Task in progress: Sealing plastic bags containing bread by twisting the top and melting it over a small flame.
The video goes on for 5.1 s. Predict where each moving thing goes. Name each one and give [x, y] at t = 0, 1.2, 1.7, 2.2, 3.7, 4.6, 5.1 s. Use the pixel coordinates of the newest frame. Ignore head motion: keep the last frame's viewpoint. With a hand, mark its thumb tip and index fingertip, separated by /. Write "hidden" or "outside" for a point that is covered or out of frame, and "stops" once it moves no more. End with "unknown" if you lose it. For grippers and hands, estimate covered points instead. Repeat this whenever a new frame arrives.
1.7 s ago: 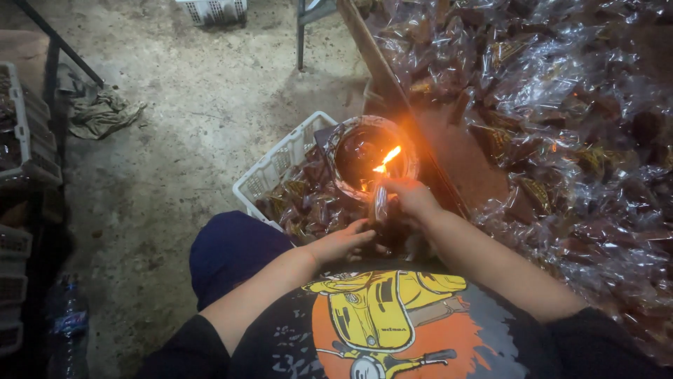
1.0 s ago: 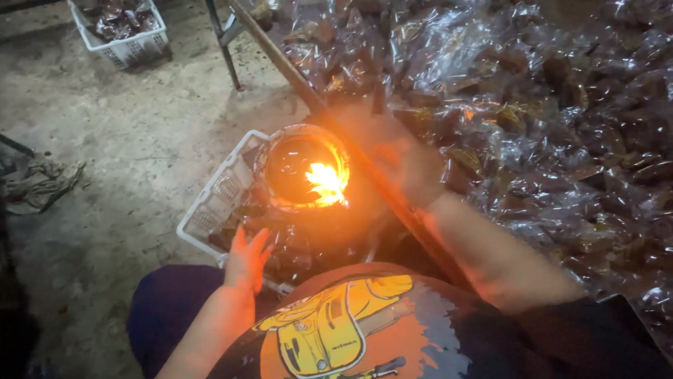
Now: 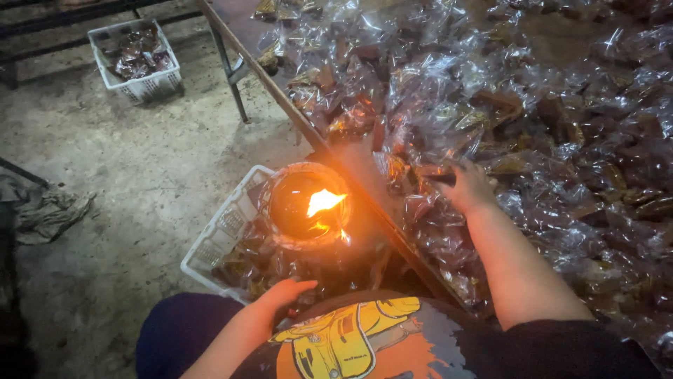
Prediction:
bread in clear plastic bag: [423, 174] [297, 303] [297, 296] [288, 303] [294, 296] [297, 312] [315, 319]
left hand: [317, 282]/[311, 291] [308, 282]/[295, 252] [311, 288]/[303, 268] [302, 295]/[291, 273] [291, 290]/[283, 279] [295, 288]/[293, 276] [320, 285]/[317, 284]
right hand: [434, 183]/[447, 164] [297, 305]/[300, 278] [321, 259]/[332, 257] [322, 265]/[331, 263] [332, 253]/[336, 250] [318, 285]/[322, 281] [319, 292]/[325, 257]

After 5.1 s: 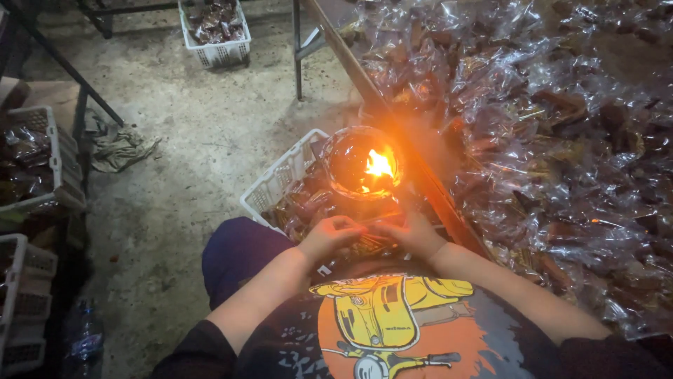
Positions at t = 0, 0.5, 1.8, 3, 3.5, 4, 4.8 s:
bread in clear plastic bag: [367, 238] [375, 232] [360, 224] [364, 222] [361, 226] [361, 222] [366, 209]
left hand: [364, 229]/[359, 231] [378, 242]/[375, 223] [361, 231]/[356, 210] [355, 226]/[353, 217] [358, 236]/[357, 212] [371, 232]/[369, 224] [357, 223]/[362, 231]
right hand: [365, 230]/[373, 204] [372, 214]/[378, 226] [362, 220]/[369, 228] [361, 224]/[370, 204] [372, 217]/[377, 221] [355, 221]/[359, 225] [367, 193]/[372, 206]

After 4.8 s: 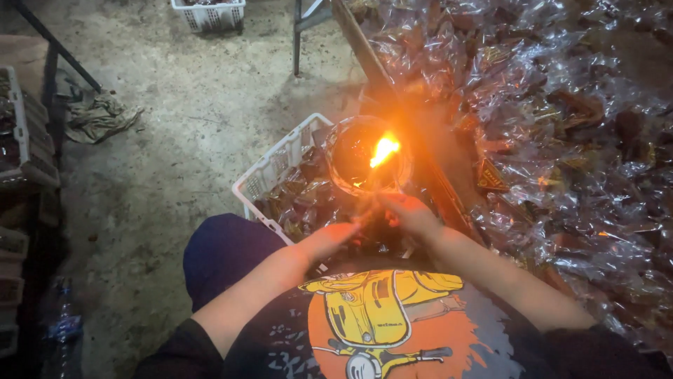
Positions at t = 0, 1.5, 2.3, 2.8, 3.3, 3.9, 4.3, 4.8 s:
bread in clear plastic bag: [491, 177] [371, 237] [364, 233] [364, 213] [383, 205] [339, 228] hidden hidden
left hand: [363, 224]/[366, 231] [370, 240]/[365, 235] [376, 249]/[369, 226] [331, 195]/[330, 184] [359, 226]/[363, 231] [338, 217]/[331, 208] [335, 222]/[329, 215] [339, 224]/[333, 216]
right hand: [376, 194]/[379, 206] [376, 224]/[377, 208] [360, 206]/[362, 206] [362, 214]/[365, 218] [370, 184]/[377, 207] [386, 206]/[386, 212] [489, 196]/[504, 181] [486, 209]/[517, 195]

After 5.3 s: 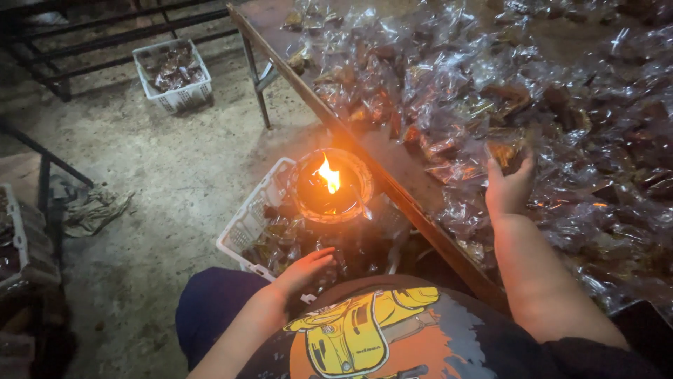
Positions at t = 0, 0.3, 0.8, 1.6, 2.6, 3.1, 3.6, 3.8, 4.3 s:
bread in clear plastic bag: [505, 155] [461, 150] [332, 252] [345, 241] [345, 230] [329, 259] hidden hidden hidden
bread in clear plastic bag: hidden hidden hidden hidden hidden [448, 173] [448, 173] [446, 147] [346, 240]
left hand: [332, 255]/[330, 246] [330, 253]/[330, 242] [335, 261]/[337, 248] [334, 245]/[329, 233] [334, 244]/[340, 233] [322, 251]/[315, 235] [296, 238]/[274, 241] [318, 244]/[315, 243] [340, 255]/[336, 242]
right hand: [492, 160]/[524, 147] [455, 163]/[478, 141] [345, 247]/[355, 238] [362, 231]/[364, 240] [338, 200]/[346, 202] [338, 234]/[345, 240] [457, 177]/[460, 175] [455, 161]/[453, 163] [358, 229]/[364, 203]

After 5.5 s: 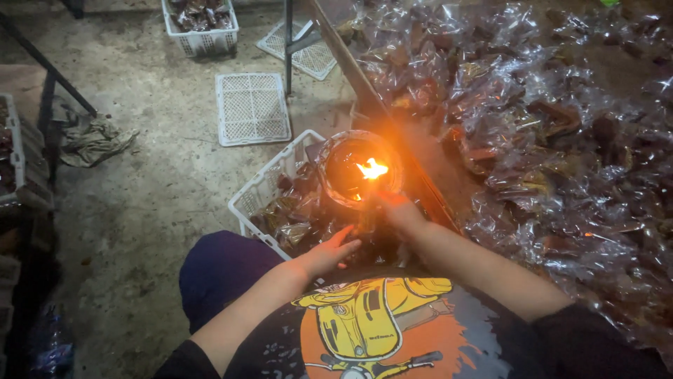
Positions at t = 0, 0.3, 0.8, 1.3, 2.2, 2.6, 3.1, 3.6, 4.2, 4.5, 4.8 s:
bread in clear plastic bag: [368, 218] [370, 213] [346, 246] hidden hidden hidden hidden hidden hidden hidden hidden
bread in clear plastic bag: [480, 157] [480, 157] [480, 157] [484, 158] [368, 235] [377, 246] [371, 246] [362, 252] [378, 216] [363, 231] [354, 248]
left hand: [364, 240]/[356, 231] [361, 248]/[360, 251] [350, 239]/[344, 230] [340, 238]/[337, 232] [369, 251]/[362, 232] [364, 245]/[359, 238] [373, 262]/[361, 232] [357, 220]/[364, 221] [346, 226]/[354, 227] [352, 235]/[350, 228] [354, 245]/[347, 242]
right hand: [369, 194]/[372, 199] [369, 190]/[372, 194] [390, 211]/[390, 215] [500, 179]/[506, 169] [365, 236]/[374, 216] [380, 228]/[382, 219] [379, 217]/[370, 225] [367, 237]/[368, 242] [374, 186]/[376, 192] [361, 219]/[363, 230] [382, 225]/[383, 227]

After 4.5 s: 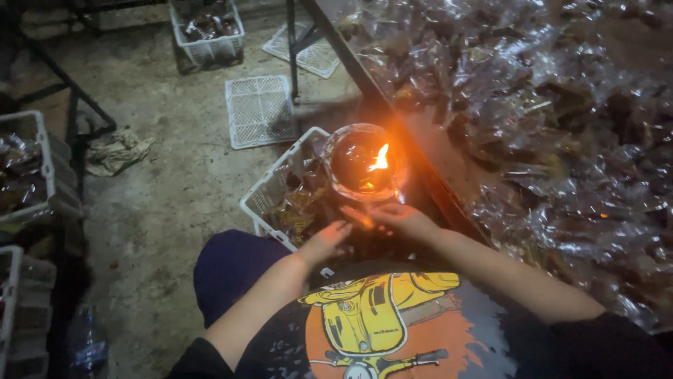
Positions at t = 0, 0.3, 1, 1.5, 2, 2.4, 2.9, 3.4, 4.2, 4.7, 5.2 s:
bread in clear plastic bag: [360, 219] [358, 238] hidden hidden hidden hidden hidden hidden hidden hidden hidden
bread in clear plastic bag: hidden hidden [499, 170] [486, 181] [450, 178] [368, 223] [362, 229] [360, 234] [379, 215] [365, 234] hidden
left hand: [353, 226]/[353, 219] [356, 235]/[350, 233] [352, 229]/[349, 223] [355, 234]/[352, 225] [365, 239]/[355, 211] [364, 238]/[355, 220] [351, 220]/[347, 220] [355, 218]/[385, 225] [353, 222]/[359, 223] [364, 226]/[364, 217] [348, 225]/[342, 222]
right hand: [359, 208]/[363, 219] [382, 214]/[384, 216] [524, 156]/[525, 163] [479, 189]/[501, 166] [473, 167]/[472, 161] [379, 222]/[386, 194] [376, 222]/[378, 226] [365, 232]/[361, 240] [362, 186]/[367, 196] [378, 205]/[381, 211] [512, 160]/[513, 166]

